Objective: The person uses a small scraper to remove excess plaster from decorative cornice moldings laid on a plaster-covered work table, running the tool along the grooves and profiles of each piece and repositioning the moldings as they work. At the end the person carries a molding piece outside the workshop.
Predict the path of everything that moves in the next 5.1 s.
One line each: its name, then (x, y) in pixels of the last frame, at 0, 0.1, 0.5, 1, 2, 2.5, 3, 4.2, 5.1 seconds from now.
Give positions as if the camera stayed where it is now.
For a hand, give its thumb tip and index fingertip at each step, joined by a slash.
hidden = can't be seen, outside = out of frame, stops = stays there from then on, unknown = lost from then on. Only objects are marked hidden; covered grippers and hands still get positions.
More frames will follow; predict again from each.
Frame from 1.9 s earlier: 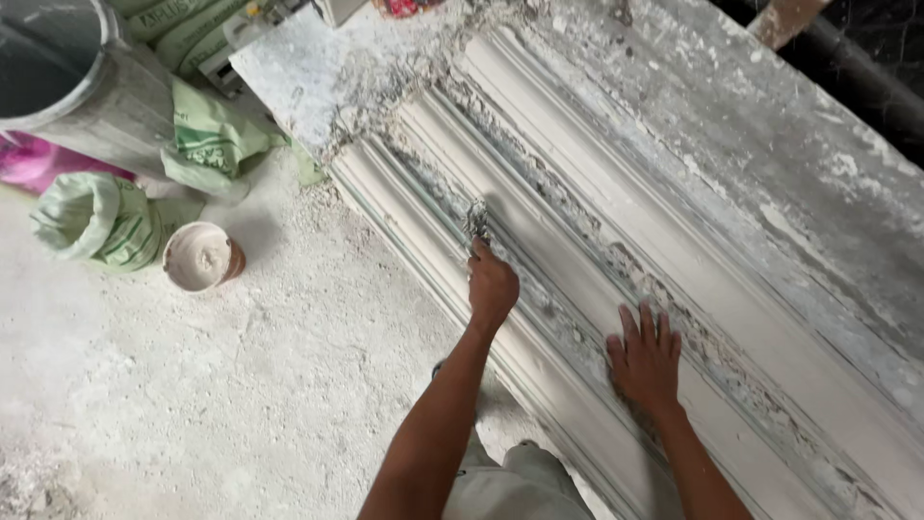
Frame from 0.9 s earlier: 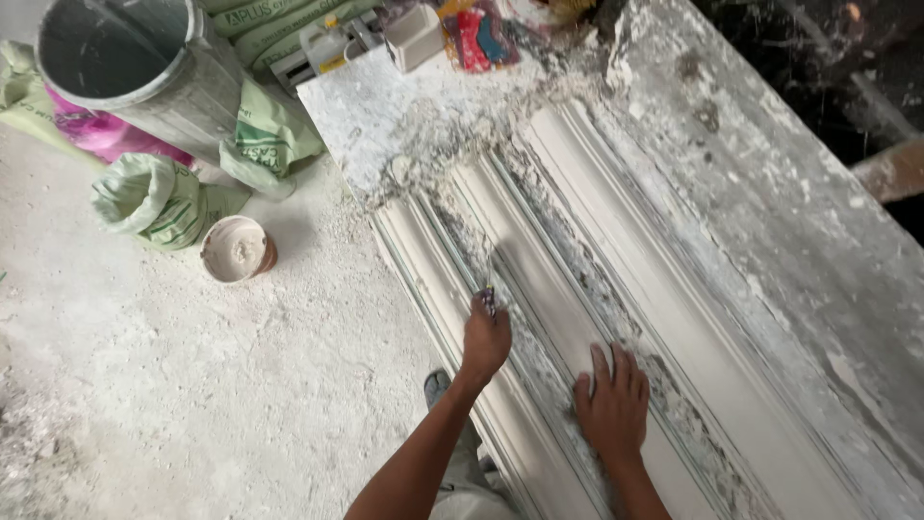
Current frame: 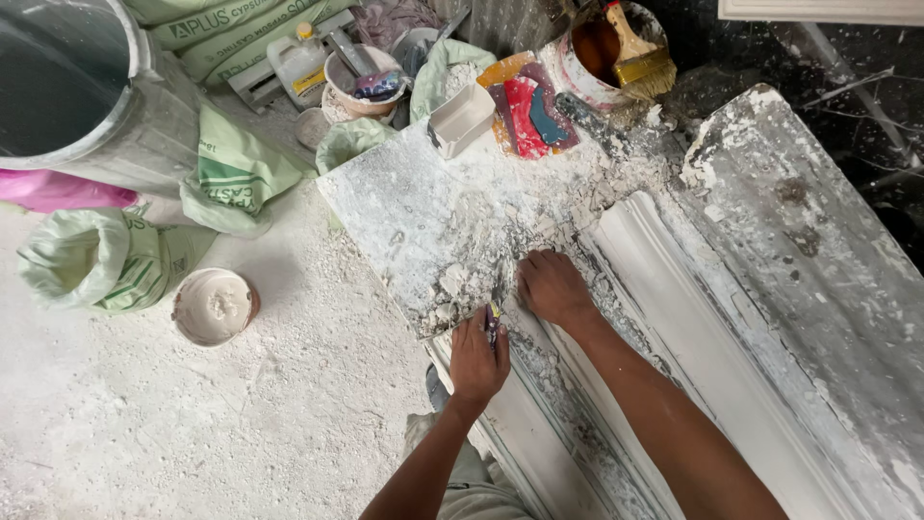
small scraper with purple handle: (494, 313) (492, 314) (493, 316) (492, 306) (532, 387) (530, 377) (556, 372) (546, 397) (473, 245)
narrow plaster cornice molding: (621, 397) (621, 399) (630, 410) (627, 426) stops
left hand: (501, 330)/(484, 308) (501, 329)/(482, 307) (501, 329)/(482, 308) (501, 318)/(482, 296) (517, 413)/(517, 392) (536, 402)/(530, 387) (581, 402)/(546, 361) (572, 432)/(543, 398) (500, 268)/(481, 265)
right hand: (521, 278)/(527, 273) (517, 273)/(526, 272) (521, 273)/(530, 275) (575, 313)/(576, 288) (614, 410)/(623, 381) (617, 411)/(627, 383) (619, 412)/(631, 384) (582, 424)/(612, 381) (587, 423)/(615, 380)

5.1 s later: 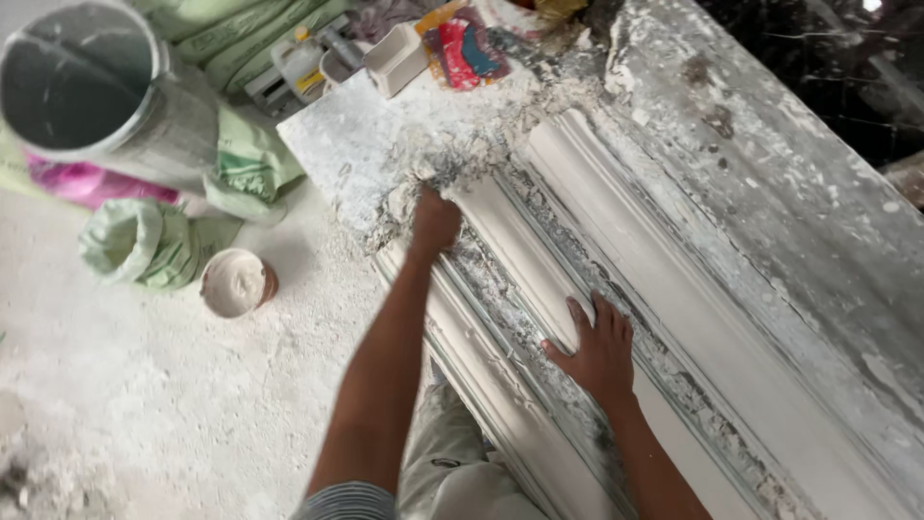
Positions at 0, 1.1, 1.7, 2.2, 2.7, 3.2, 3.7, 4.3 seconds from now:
small scraper with purple handle: (427, 182) outside outside outside outside outside outside outside
left hand: (454, 201)/(439, 203) outside outside outside outside outside outside outside
right hand: (545, 343)/(571, 300) outside outside outside outside outside outside outside

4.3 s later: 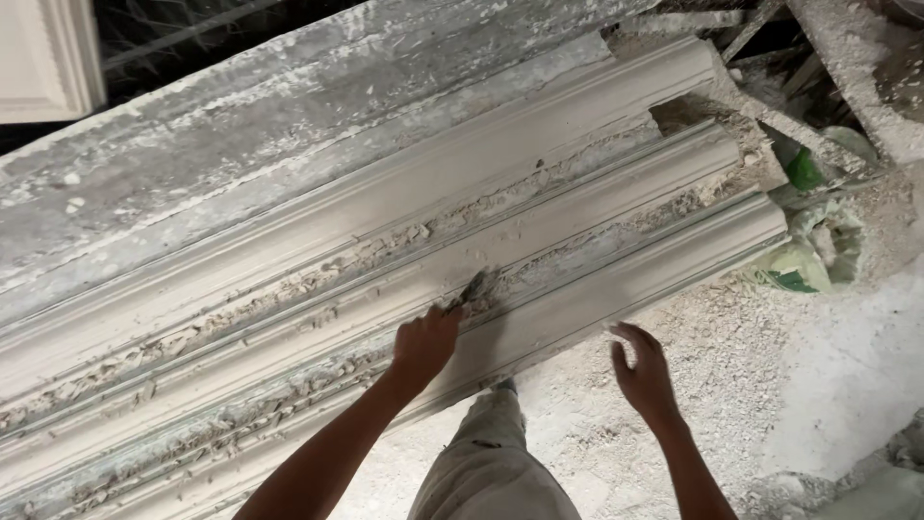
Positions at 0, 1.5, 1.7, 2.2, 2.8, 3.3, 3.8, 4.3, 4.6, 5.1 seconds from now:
small scraper with purple handle: (465, 295) (725, 206) (640, 236) (431, 432) outside outside outside outside outside outside
narrow plaster cornice molding: (361, 407) (361, 407) (361, 407) (361, 407) (361, 407) (361, 407) outside outside (351, 359) (351, 359)
left hand: (453, 325)/(458, 312) (733, 221)/(725, 207) (637, 265)/(636, 228) (419, 435)/(435, 423) outside outside outside outside outside outside
right hand: (615, 347)/(611, 331) (731, 221)/(738, 199) (735, 199)/(742, 180) (453, 387)/(423, 365) outside outside outside outside outside outside

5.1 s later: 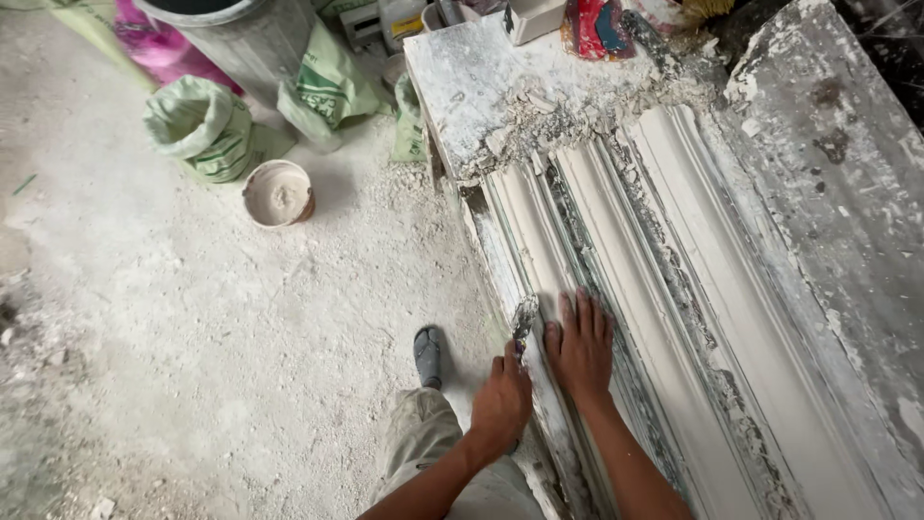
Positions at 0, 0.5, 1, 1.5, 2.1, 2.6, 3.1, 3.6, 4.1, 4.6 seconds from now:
small scraper with purple handle: (520, 332) (514, 327) (486, 245) (514, 323) (576, 488) outside outside outside outside outside
narrow plaster cornice molding: (603, 404) (603, 404) (603, 404) (603, 404) (603, 404) (603, 404) (603, 404) (603, 404) (603, 404) outside
left hand: (526, 373)/(507, 342) (512, 340)/(500, 319) (472, 264)/(475, 249) (488, 316)/(510, 323) (546, 471)/(571, 486) outside outside outside outside outside
right hand: (554, 325)/(567, 294) (550, 319)/(561, 291) (564, 356)/(581, 334) outside outside outside outside outside outside outside

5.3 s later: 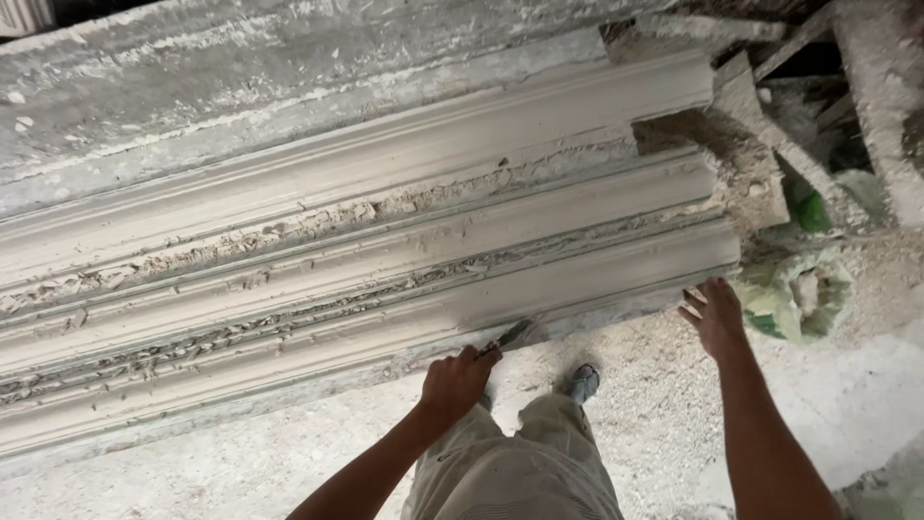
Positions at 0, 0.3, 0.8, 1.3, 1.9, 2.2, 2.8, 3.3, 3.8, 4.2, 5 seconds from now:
small scraper with purple handle: (501, 341) (502, 331) (506, 333) (650, 301) (715, 304) (540, 382) (308, 486) (85, 481) outside outside outside
narrow plaster cornice molding: (354, 344) (366, 335) (259, 302) stops
left hand: (486, 365)/(494, 354) (485, 355)/(492, 346) (509, 359)/(512, 345) (648, 332)/(646, 319) (702, 330)/(712, 311) (547, 413)/(536, 382) (301, 486)/(312, 484) outside/(51, 509) outside outside outside
right hand: (711, 268)/(709, 262) (705, 260)/(745, 255) (716, 261)/(723, 247) (762, 254)/(724, 251) (761, 270)/(754, 262) (643, 346)/(644, 341) (338, 501)/(311, 469) (93, 491)/(78, 473) outside outside outside

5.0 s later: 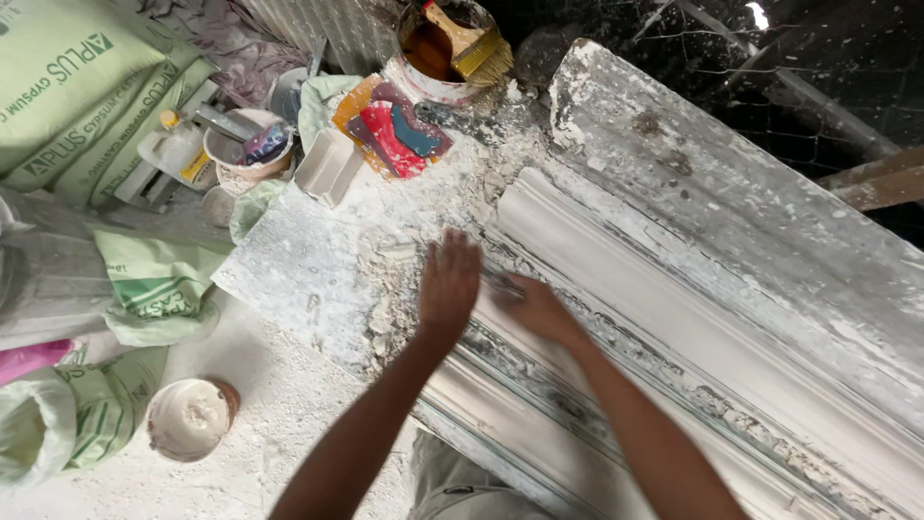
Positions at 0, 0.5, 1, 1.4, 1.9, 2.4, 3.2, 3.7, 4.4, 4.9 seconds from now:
small scraper with purple handle: (498, 283) (468, 265) (557, 317) (664, 415) (626, 390) (652, 386) (827, 513) (795, 499) outside outside
left hand: (459, 282)/(467, 247) (481, 279)/(478, 282) (539, 317)/(558, 313) (627, 408)/(672, 418) (596, 387)/(607, 379) (636, 381)/(646, 375) (809, 501)/(804, 498) (765, 487)/(774, 476) outside outside
right hand: (496, 298)/(496, 285) (497, 306)/(472, 309) outside outside outside outside outside outside outside outside

